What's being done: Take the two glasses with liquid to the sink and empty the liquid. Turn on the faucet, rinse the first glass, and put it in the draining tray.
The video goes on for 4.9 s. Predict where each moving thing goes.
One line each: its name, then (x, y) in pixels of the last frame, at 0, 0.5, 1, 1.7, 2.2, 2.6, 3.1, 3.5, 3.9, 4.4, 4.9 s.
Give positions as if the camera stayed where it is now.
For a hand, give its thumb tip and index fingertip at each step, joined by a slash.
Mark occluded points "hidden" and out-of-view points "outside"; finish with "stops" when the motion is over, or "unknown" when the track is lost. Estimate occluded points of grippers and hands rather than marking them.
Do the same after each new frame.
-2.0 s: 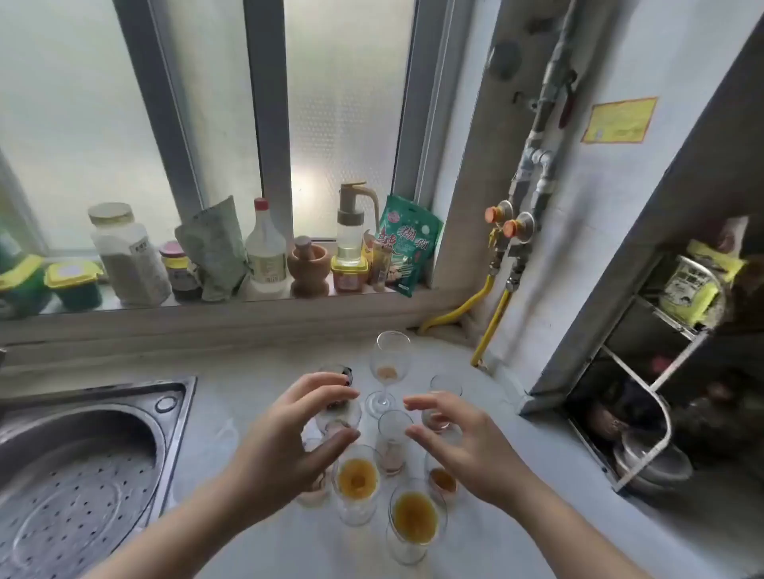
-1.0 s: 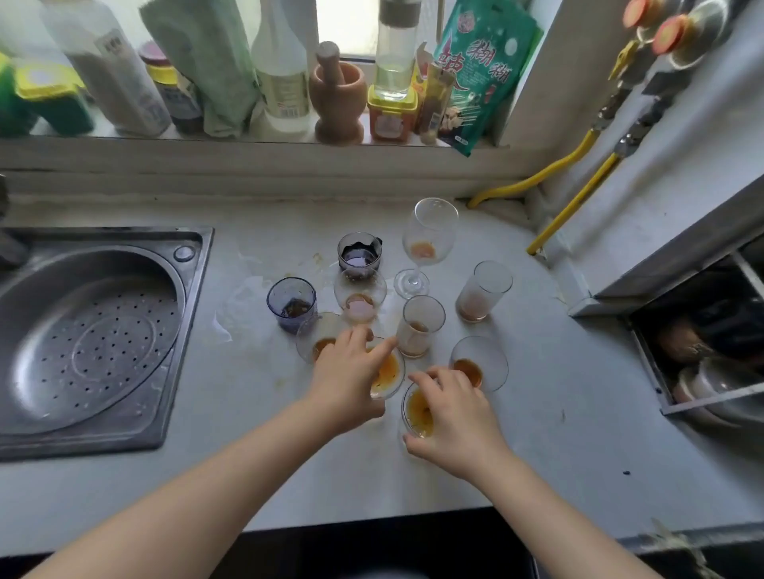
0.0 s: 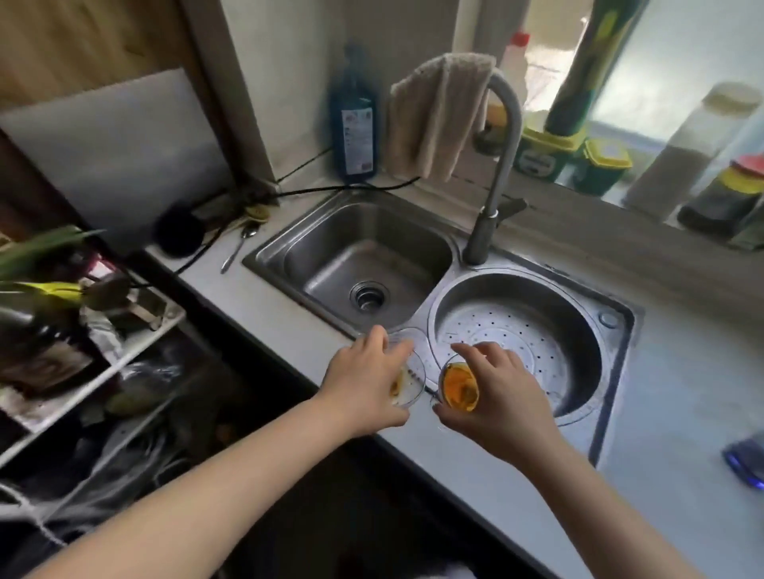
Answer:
clear stemmed glass: (461, 386) (377, 273) (373, 251) (384, 235) (384, 226) (376, 198) (384, 201) (382, 197) (380, 197) (371, 198) (361, 203)
clear stemmed glass: (402, 375) (337, 270) (355, 246) stops
left hand: (412, 405)/(416, 334) (343, 286)/(344, 243) (356, 256)/(364, 230) (364, 266)/(387, 220) (393, 251)/(387, 209) (392, 224)/(375, 183) (397, 228)/(380, 183) (396, 224)/(378, 180) (396, 222)/(376, 181) (385, 227)/(373, 188) (366, 229)/(368, 190)
right hand: (431, 402)/(446, 335) (355, 288)/(374, 248) (349, 256)/(376, 241) (360, 236)/(397, 224) (452, 219)/(455, 211) (510, 204)/(509, 202) (512, 200)/(507, 202) (512, 199)/(509, 201) (511, 201)/(510, 202) (378, 228)/(369, 204) (371, 227)/(362, 206)

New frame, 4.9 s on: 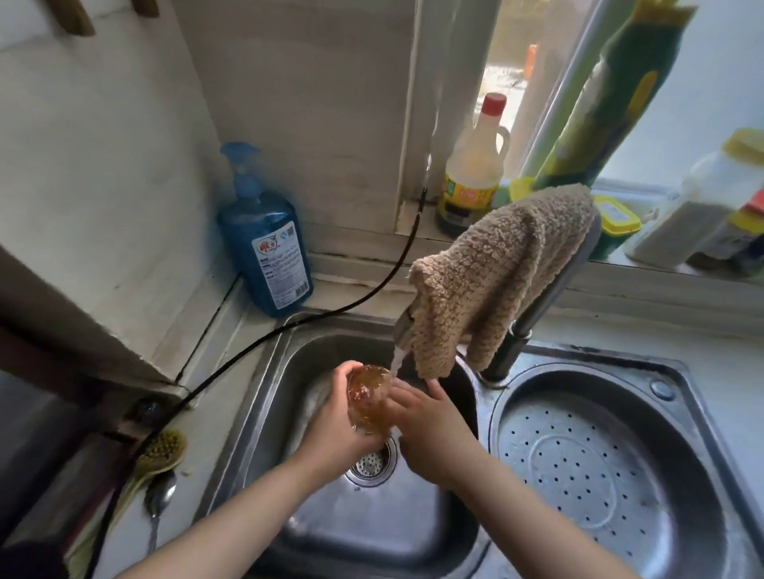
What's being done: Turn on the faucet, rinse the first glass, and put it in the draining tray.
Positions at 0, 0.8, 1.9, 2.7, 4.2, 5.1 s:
clear stemmed glass: (370, 400) (367, 411) (368, 423) (376, 408) (388, 403) (374, 403)
left hand: (391, 436)/(367, 369) (393, 434)/(377, 387) (372, 380)/(390, 413) (375, 361)/(402, 398) (383, 356)/(388, 394) (372, 357)/(401, 387)
right hand: (399, 429)/(365, 394) (376, 425)/(375, 418) (356, 381)/(381, 416) (361, 429)/(355, 392) (401, 360)/(402, 386) (357, 443)/(350, 376)

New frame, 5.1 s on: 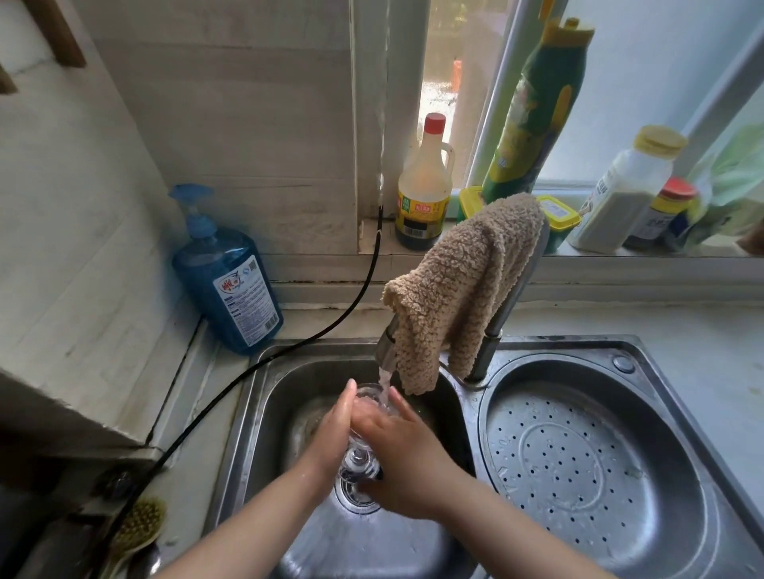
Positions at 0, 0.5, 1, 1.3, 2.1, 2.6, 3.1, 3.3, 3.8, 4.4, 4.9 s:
clear stemmed glass: (364, 427) (373, 423) (373, 421) (377, 424) (384, 447) (377, 423) (376, 427) (374, 421) (375, 422) (368, 425) (379, 414)
left hand: (354, 380)/(387, 405) (360, 375)/(383, 396) (360, 376)/(383, 395) (368, 386)/(388, 397) (368, 401)/(375, 418) (355, 414)/(367, 414) (354, 410)/(361, 426) (370, 435)/(357, 410) (379, 440)/(379, 436) (373, 378)/(382, 391) (403, 381)/(407, 398)
right hand: (353, 472)/(336, 404) (365, 485)/(340, 425) (366, 463)/(351, 433) (367, 475)/(354, 436) (374, 406)/(362, 398) (377, 429)/(373, 407) (396, 414)/(378, 403) (383, 424)/(372, 406) (376, 405)/(377, 413) (354, 402)/(345, 404) (376, 390)/(361, 403)

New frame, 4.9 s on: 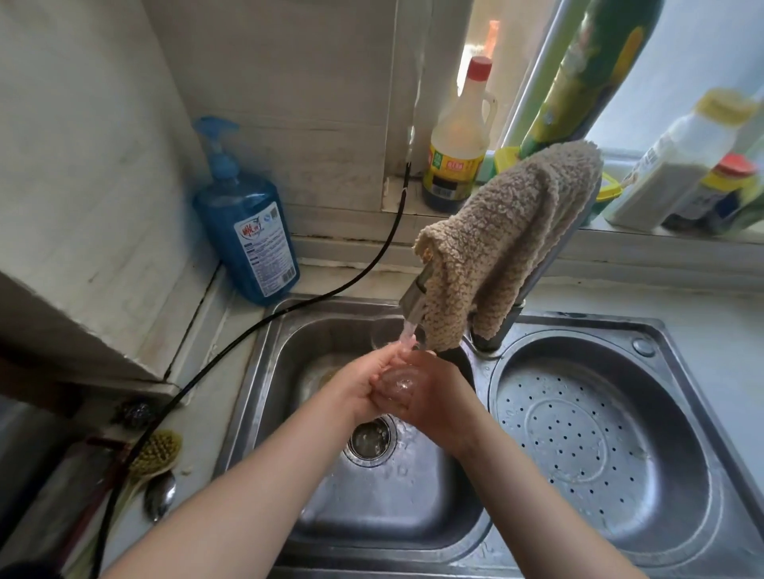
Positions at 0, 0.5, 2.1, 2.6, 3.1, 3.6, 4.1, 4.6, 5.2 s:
clear stemmed glass: (395, 370) (373, 370) (268, 419) (318, 387) (354, 365) (373, 377) (392, 389) (382, 409) (382, 401)
left hand: (422, 340)/(424, 357) (397, 360)/(407, 361) (269, 403)/(279, 389) unknown
right hand: (394, 346)/(379, 357) (366, 374)/(371, 380) (449, 337)/(445, 341) unknown

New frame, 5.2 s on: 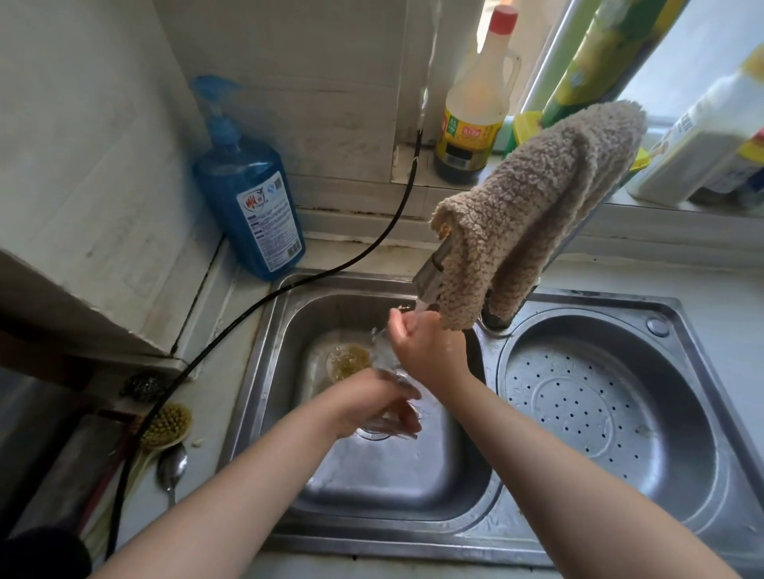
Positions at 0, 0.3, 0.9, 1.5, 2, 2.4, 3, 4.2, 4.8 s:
clear stemmed glass: (392, 380) (389, 344) (394, 342) (400, 339) (391, 348) (403, 374) (376, 318) (399, 369) (378, 381)
left hand: (414, 390)/(423, 396) (423, 359)/(401, 315) (422, 356)/(396, 308) (424, 385)/(405, 321) (433, 355)/(396, 316) (393, 310)/(434, 342) (385, 324)/(388, 334) (379, 327)/(398, 346) (370, 384)/(367, 385)
right hand: (406, 298)/(398, 330) (378, 308)/(389, 331) (379, 338)/(400, 348) (408, 358)/(406, 363) (406, 338)/(410, 345) (405, 320)/(410, 356) (399, 316)/(393, 329) (424, 361)/(425, 359) (379, 335)/(379, 316)

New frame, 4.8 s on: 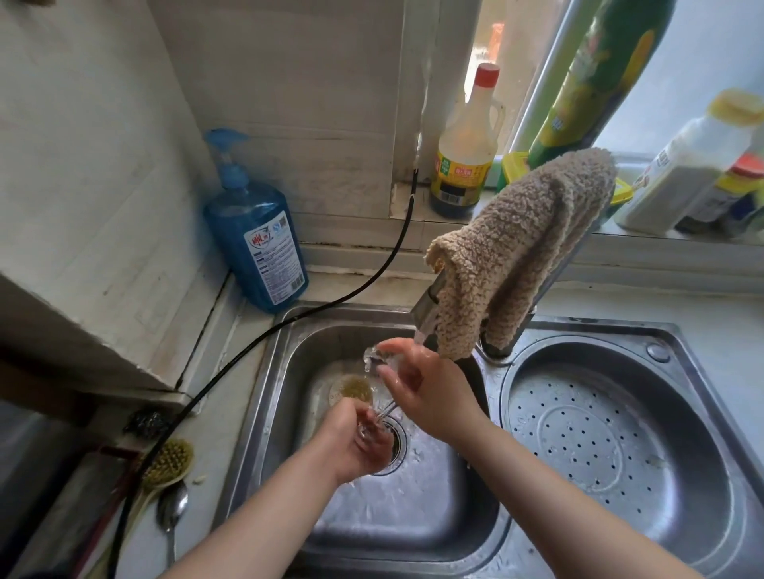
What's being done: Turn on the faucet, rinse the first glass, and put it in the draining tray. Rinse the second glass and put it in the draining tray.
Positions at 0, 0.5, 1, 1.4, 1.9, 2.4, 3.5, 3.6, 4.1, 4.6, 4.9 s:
clear stemmed glass: (380, 412) (375, 399) (388, 386) (403, 421) (395, 385) (382, 392) (424, 385) (426, 388) (514, 445) (573, 397) (543, 393)
left hand: (372, 415)/(369, 416) (360, 401)/(369, 406) (389, 380)/(404, 381) (377, 392)/(401, 379) (387, 382)/(392, 369) (377, 387)/(399, 385) (411, 360)/(411, 377) (427, 377)/(416, 389) (460, 415)/(466, 438) (458, 429)/(472, 434) (474, 430)/(484, 431)
right hand: (379, 365)/(380, 347) (381, 389)/(380, 342) (392, 418)/(379, 398) (379, 384)/(373, 368) (400, 389)/(394, 364) (398, 422)/(397, 412) (424, 419)/(422, 423) (437, 421)/(435, 430) (491, 481)/(500, 409) (554, 405)/(562, 374) (531, 396)/(540, 365)

